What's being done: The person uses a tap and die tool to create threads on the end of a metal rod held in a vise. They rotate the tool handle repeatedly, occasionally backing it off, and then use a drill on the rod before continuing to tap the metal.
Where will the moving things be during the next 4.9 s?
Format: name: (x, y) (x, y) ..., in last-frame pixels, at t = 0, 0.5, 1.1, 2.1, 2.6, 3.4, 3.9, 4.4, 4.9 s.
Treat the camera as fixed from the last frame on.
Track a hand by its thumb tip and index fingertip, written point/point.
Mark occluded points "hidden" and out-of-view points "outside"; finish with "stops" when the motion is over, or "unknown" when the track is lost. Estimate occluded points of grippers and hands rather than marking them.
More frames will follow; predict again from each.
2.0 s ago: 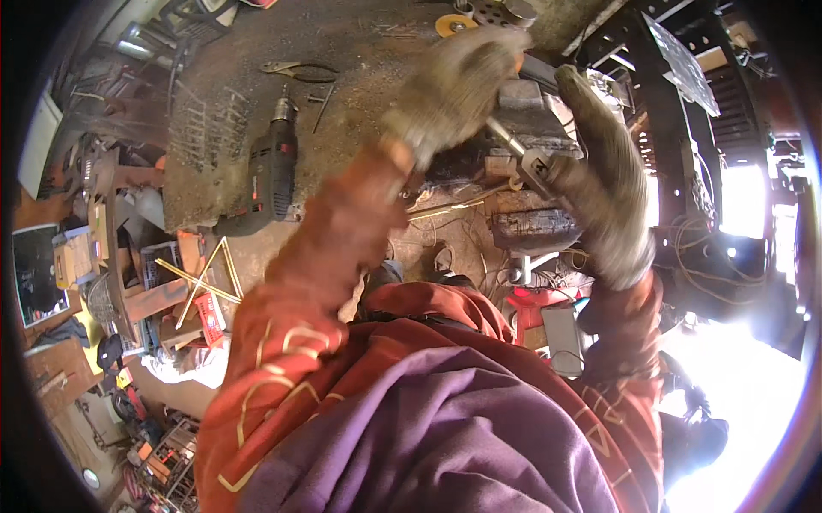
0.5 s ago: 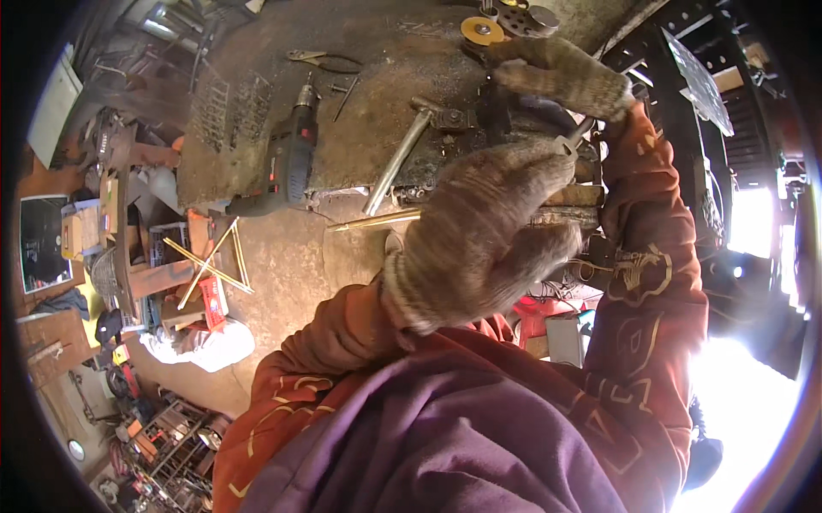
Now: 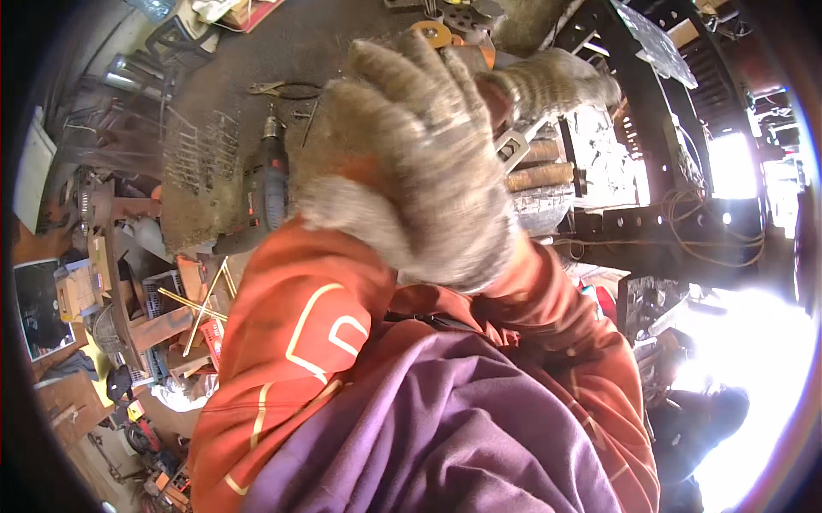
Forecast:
steel tap wrench: (511, 147) (506, 146) (513, 137) (521, 149) (523, 139) (521, 122) (511, 146) (510, 145) (525, 150)
left hand: (572, 60)/(569, 69) (455, 126)/(464, 101) (477, 85)/(496, 77) (506, 121)/(491, 96) (606, 88)/(578, 85) (577, 63)/(574, 72) (490, 152)/(491, 115) (600, 81)/(593, 88) (464, 88)/(474, 81)
right hand: (365, 180)/(370, 79) (502, 72)/(476, 46) (480, 35)/(481, 6) (457, 52)/(456, 27) (380, 153)/(387, 69) (367, 212)/(397, 102) (476, 88)/(461, 57) (334, 181)/(352, 60) (527, 95)/(520, 56)

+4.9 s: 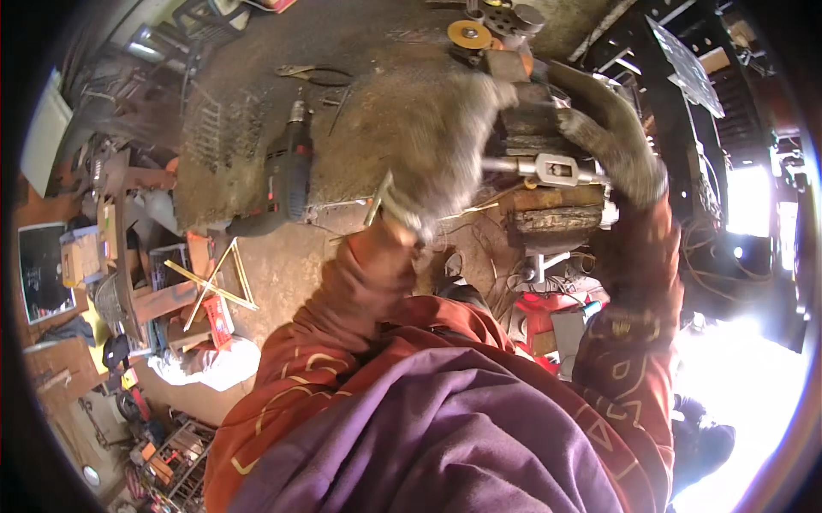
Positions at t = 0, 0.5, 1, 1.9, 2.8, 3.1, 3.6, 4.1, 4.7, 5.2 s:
steel tap wrench: (555, 169) (545, 166) (534, 162) (525, 169) (528, 154) (545, 161) (518, 169) (528, 154) (520, 141) (546, 169)
left hand: (500, 101)/(510, 93) (561, 67)/(566, 80) (548, 74)/(542, 60) (527, 48)/(534, 75) (537, 299)/(560, 274) (534, 230)/(572, 214) (613, 152)/(612, 152) (478, 256)/(460, 237) (548, 274)/(537, 243) (510, 235)/(457, 206)
right hand: (562, 114)/(555, 70) (461, 95)/(484, 28) (538, 177)/(562, 95) (547, 186)/(547, 105) (531, 248)/(582, 191) (505, 246)/(591, 200) (496, 244)/(593, 202) (493, 220)/(602, 199) (504, 222)/(593, 192) (493, 231)/(599, 194)

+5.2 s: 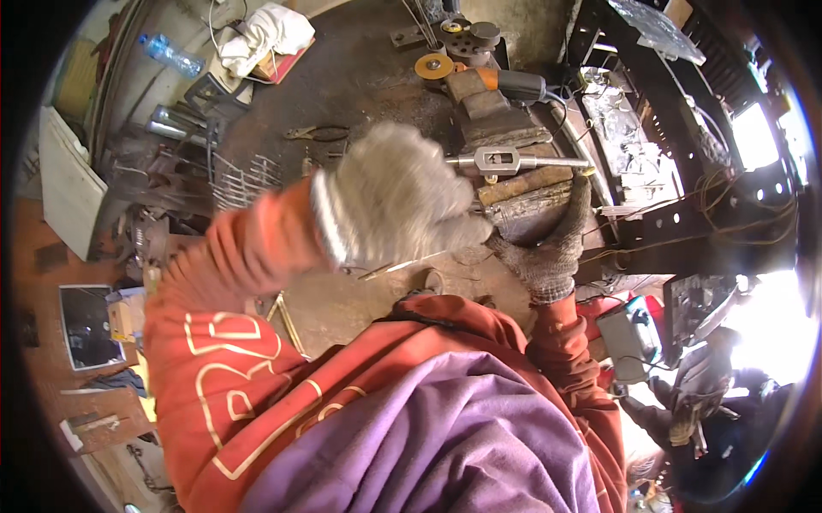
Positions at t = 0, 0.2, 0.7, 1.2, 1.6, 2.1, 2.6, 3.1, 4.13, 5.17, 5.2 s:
steel tap wrench: (497, 160) (487, 162) (480, 154) (480, 163) (478, 168) (492, 162) (486, 157) (477, 153) (474, 170) (489, 159) (488, 159)
left hand: (479, 228)/(427, 213) (409, 156)/(408, 132) (576, 282)/(572, 270) (501, 116)/(469, 126) (541, 145)/(512, 129) (435, 182)/(410, 191) (475, 96)/(464, 106) (510, 129)/(489, 125) (520, 145)/(504, 136) (502, 155)/(474, 145) (498, 148)/(465, 143)
right hand: (488, 236)/(578, 173) (484, 240)/(573, 176) (485, 243)/(556, 174) (481, 238)/(576, 174) (485, 228)/(577, 171) (484, 238)/(571, 172) (486, 231)/(577, 172) (480, 231)/(572, 172) (477, 241)/(558, 167) (488, 228)/(568, 176) (488, 229)/(564, 180)

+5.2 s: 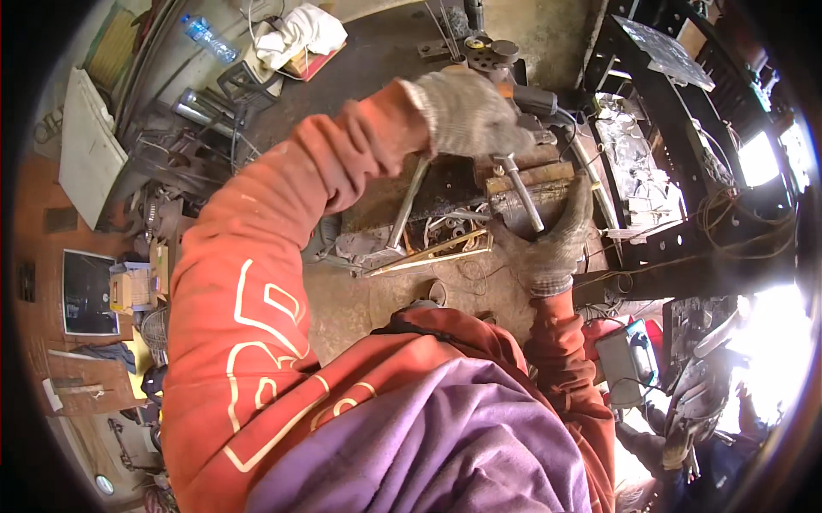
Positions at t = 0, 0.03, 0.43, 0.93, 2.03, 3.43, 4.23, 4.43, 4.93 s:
steel tap wrench: (503, 156) (503, 156) (509, 147) (503, 151) (500, 148) (499, 164) (500, 155) (496, 192) (502, 159)
left hand: (516, 153)/(492, 144) (512, 146)/(484, 141) (516, 259)/(506, 239) (444, 273)/(428, 260) (448, 132)/(461, 137) (532, 141)/(563, 124) (530, 126)/(540, 107) (520, 160)/(540, 143) (501, 142)/(515, 122)
right hand: (497, 223)/(574, 177) (497, 225)/(570, 180) (456, 222)/(464, 184) (461, 203)/(489, 164) (464, 198)/(480, 167) (465, 199)/(482, 165) (467, 205)/(486, 172) (467, 202)/(488, 171) (464, 198)/(489, 167)

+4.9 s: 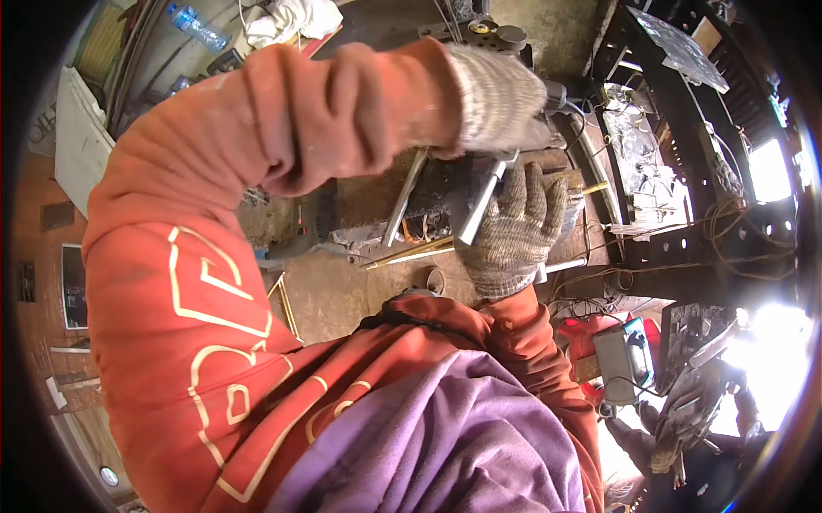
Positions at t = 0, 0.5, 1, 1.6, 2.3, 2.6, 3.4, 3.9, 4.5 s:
steel tap wrench: (503, 160) (498, 165) (496, 161) (494, 156) (513, 184) (501, 172) (436, 154) (350, 188) (364, 193)
steel vise handle: (563, 265) (563, 265) (563, 265) (563, 265) (563, 265) (563, 265) (563, 265) (567, 268) (607, 275)
left hand: (503, 143)/(519, 119) (498, 128)/(533, 116) (520, 165)/(535, 163) (526, 160)/(510, 145) (513, 161)/(528, 150) (549, 146)/(528, 148) (406, 117)/(421, 139) (359, 183)/(345, 189) (419, 279)/(425, 280)
right hand: (462, 199)/(489, 168) (460, 203)/(485, 169) (462, 203)/(486, 170) (467, 196)/(489, 174) (485, 193)/(509, 174) (489, 200)/(506, 178) (578, 236)/(609, 214) (586, 244)/(562, 239) (649, 253)/(645, 261)

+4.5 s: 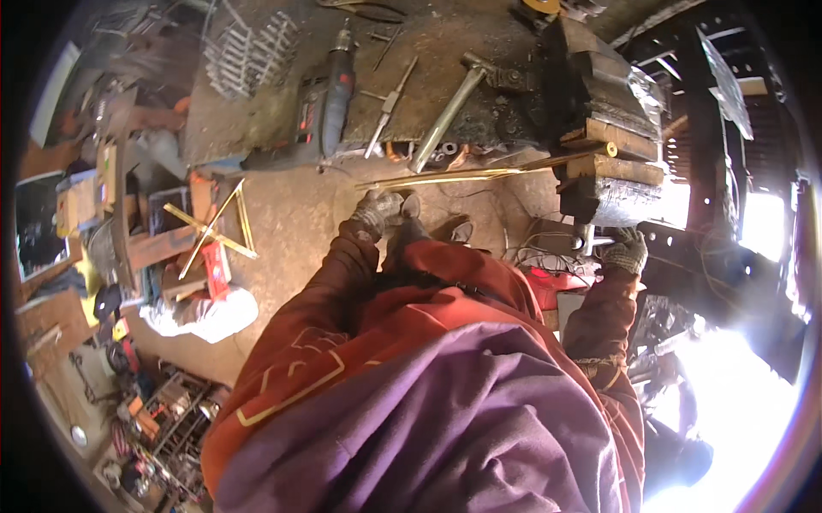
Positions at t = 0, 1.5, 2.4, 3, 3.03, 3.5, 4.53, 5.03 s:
crossed brass rod frame: (482, 174) (388, 242) (466, 238) (540, 182) (541, 179) (568, 148) (597, 137) (612, 134)
steel vise handle: (601, 240) (567, 214) (559, 211) (579, 226) (583, 226) (632, 258) (545, 222) (545, 222)
left hand: (410, 206)/(415, 208) (314, 255)/(309, 253) (462, 225)/(462, 207) (523, 183)/(516, 165) (523, 181)/(517, 163) (539, 171)/(540, 155) (549, 174)/(547, 174) (562, 169)/(555, 173)
right hand: (644, 233)/(639, 239) (480, 172)/(470, 179) (537, 226)/(527, 222) (614, 233)/(601, 220) (626, 237)/(614, 224) (650, 293)/(643, 271) (663, 185)/(667, 176) (627, 154)/(642, 151)

